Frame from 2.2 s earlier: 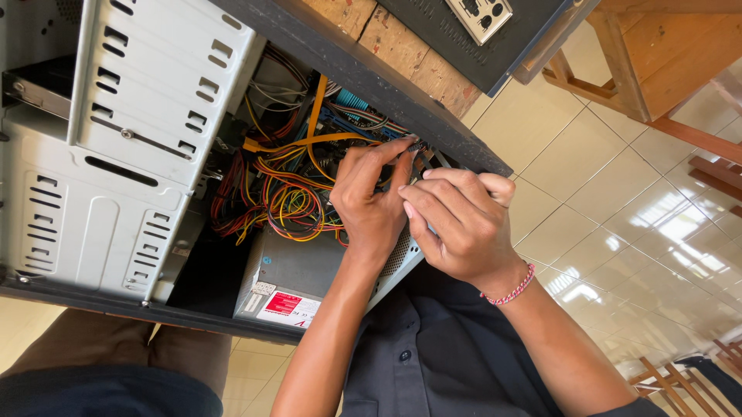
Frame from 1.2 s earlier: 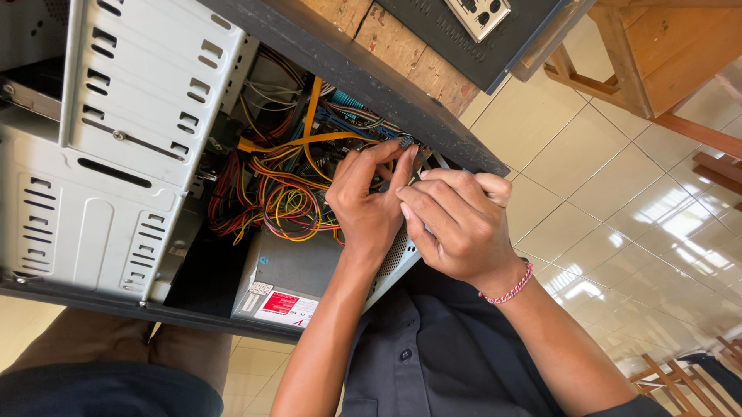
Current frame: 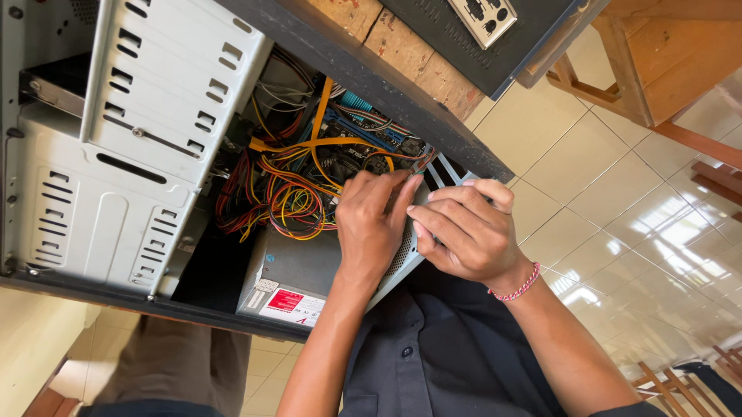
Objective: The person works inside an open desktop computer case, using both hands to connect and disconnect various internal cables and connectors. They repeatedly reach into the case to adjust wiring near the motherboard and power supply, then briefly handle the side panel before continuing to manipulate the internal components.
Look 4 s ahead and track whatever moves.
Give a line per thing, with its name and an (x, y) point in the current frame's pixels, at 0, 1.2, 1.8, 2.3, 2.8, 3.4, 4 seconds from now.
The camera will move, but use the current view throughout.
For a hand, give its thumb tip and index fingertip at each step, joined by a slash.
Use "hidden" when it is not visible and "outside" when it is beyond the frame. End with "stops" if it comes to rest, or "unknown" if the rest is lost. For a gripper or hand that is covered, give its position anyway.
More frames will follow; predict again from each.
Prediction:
left hand: (418, 180)/(410, 177) (363, 213)/(367, 194) (353, 219)/(347, 196) (366, 212)/(354, 194) (382, 168)/(375, 153) (395, 147)/(385, 144) (409, 146)/(397, 151)
right hand: (417, 219)/(412, 212) (396, 190)/(391, 170) (407, 209)/(396, 186) (394, 207)/(393, 180) (396, 201)/(407, 183) (390, 237)/(403, 214) (386, 247)/(404, 233)

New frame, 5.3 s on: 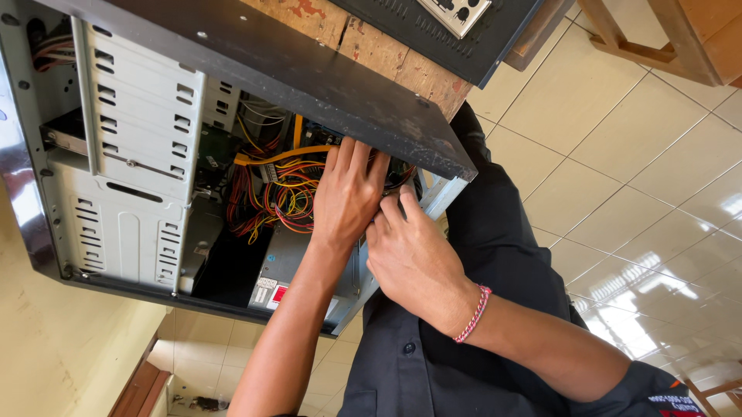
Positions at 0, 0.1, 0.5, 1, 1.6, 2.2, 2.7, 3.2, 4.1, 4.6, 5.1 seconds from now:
red, yellow and black power cable bundle: (288, 199) (287, 198) (288, 198) (290, 191) (284, 191) (286, 189) (254, 203) (264, 198) (249, 265) (212, 313) (202, 303)
flat orange SATA cable: (313, 148) (313, 148) (313, 148) (313, 148) (313, 148) (313, 148) (313, 148) (313, 148) (313, 148) (315, 158) (296, 171)
left hand: (377, 155)/(381, 151) (379, 155)/(382, 151) (394, 161)/(394, 158) (402, 156)/(399, 156) (408, 152)/(399, 165) (402, 148)/(397, 151) (341, 160)/(337, 144) (353, 174)/(357, 178) (288, 290)/(284, 284) (214, 375)/(221, 352) (208, 351)/(207, 349)
right hand: (370, 246)/(386, 233) (370, 245)/(386, 234) (370, 243)/(386, 234) (370, 241)/(388, 233) (368, 241)/(384, 230) (367, 245)/(378, 228) (368, 249)/(377, 232) (366, 246)/(375, 233) (396, 212)/(373, 213) (385, 205)/(373, 189) (337, 186)/(334, 191)

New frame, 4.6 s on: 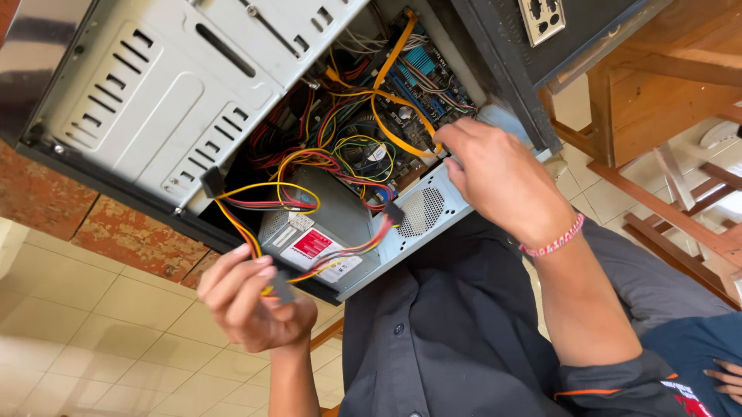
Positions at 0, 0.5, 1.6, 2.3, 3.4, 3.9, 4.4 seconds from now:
red, yellow and black power cable bundle: (276, 222) (228, 221) (258, 223) (255, 215) (276, 150) stops
flat orange SATA cable: (394, 100) (388, 101) (403, 97) (400, 98) (382, 87) stops
thin grey wires with small connector: (436, 90) (436, 90) (426, 80) (420, 88) (428, 89) (428, 82) (430, 82)
left hand: (266, 298)/(266, 275) (223, 281)/(219, 280) (261, 271)/(262, 265) (247, 284)/(250, 275) (419, 175)/(412, 147) (411, 173)/(406, 152) (410, 173)/(403, 155)
right hand: (454, 163)/(443, 146) (440, 124)/(436, 128) (453, 134)/(450, 131) (461, 128)/(448, 144) (470, 101)/(469, 92) (469, 99)/(470, 102) (471, 98)/(471, 100)

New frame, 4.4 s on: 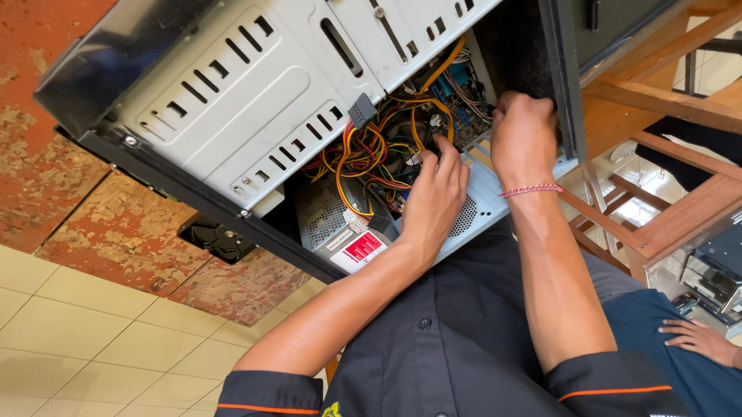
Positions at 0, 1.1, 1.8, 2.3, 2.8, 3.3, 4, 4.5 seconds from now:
thin grey wires with small connector: (468, 98) (490, 95) (479, 86) (479, 87) (476, 82) hidden hidden hidden
left hand: (453, 180)/(447, 164) (487, 131)/(480, 140) (513, 119)/(504, 129) (511, 136)/(507, 140) (517, 137)/(509, 139) (516, 141)/(506, 145) (510, 139)/(500, 144) (515, 141)/(499, 147)
right hand: (502, 115)/(500, 117) (508, 271)/(499, 267) (499, 230)/(494, 234) (497, 228)/(492, 232) (499, 225)/(493, 229) stops

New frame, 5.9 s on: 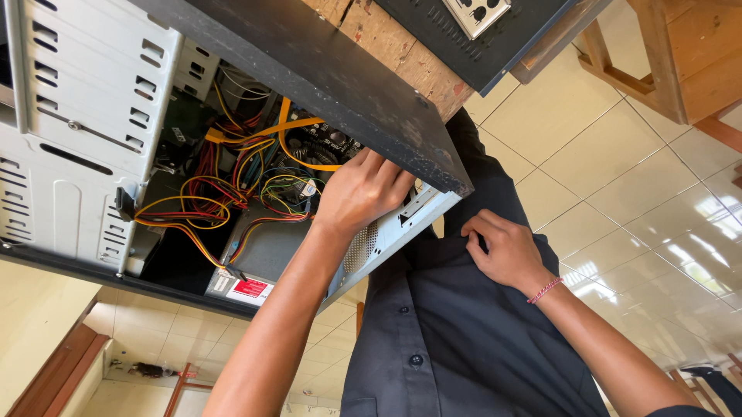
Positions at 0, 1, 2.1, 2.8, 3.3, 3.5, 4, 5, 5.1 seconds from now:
left hand: (407, 160)/(399, 166) (400, 161)/(394, 166) (394, 159)/(397, 157) (399, 157)/(397, 160) (387, 156)/(393, 152) (392, 159)/(393, 157) (394, 162)/(388, 158) (391, 164)/(394, 160) (393, 164)/(397, 165)

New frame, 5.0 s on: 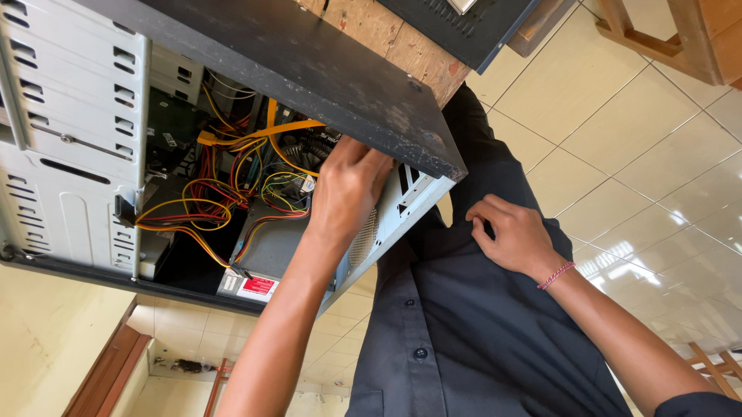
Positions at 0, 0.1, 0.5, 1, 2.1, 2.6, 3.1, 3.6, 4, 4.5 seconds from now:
left hand: (387, 152)/(390, 148) (388, 151)/(393, 152) (389, 159)/(394, 159) (384, 156)/(385, 159) (383, 159)/(397, 155) (388, 149)/(393, 151) (379, 152)/(380, 155) (374, 144)/(380, 154) (382, 153)/(384, 166) (374, 150)/(382, 166)
right hand: (476, 219)/(472, 222) (477, 219)/(472, 222) (475, 221)/(471, 224) (466, 223)/(467, 226) (454, 212)/(473, 230) (468, 220)/(490, 241) (466, 219)/(466, 216) (467, 220)/(463, 214) (467, 220)/(464, 217) (469, 220)/(470, 217)

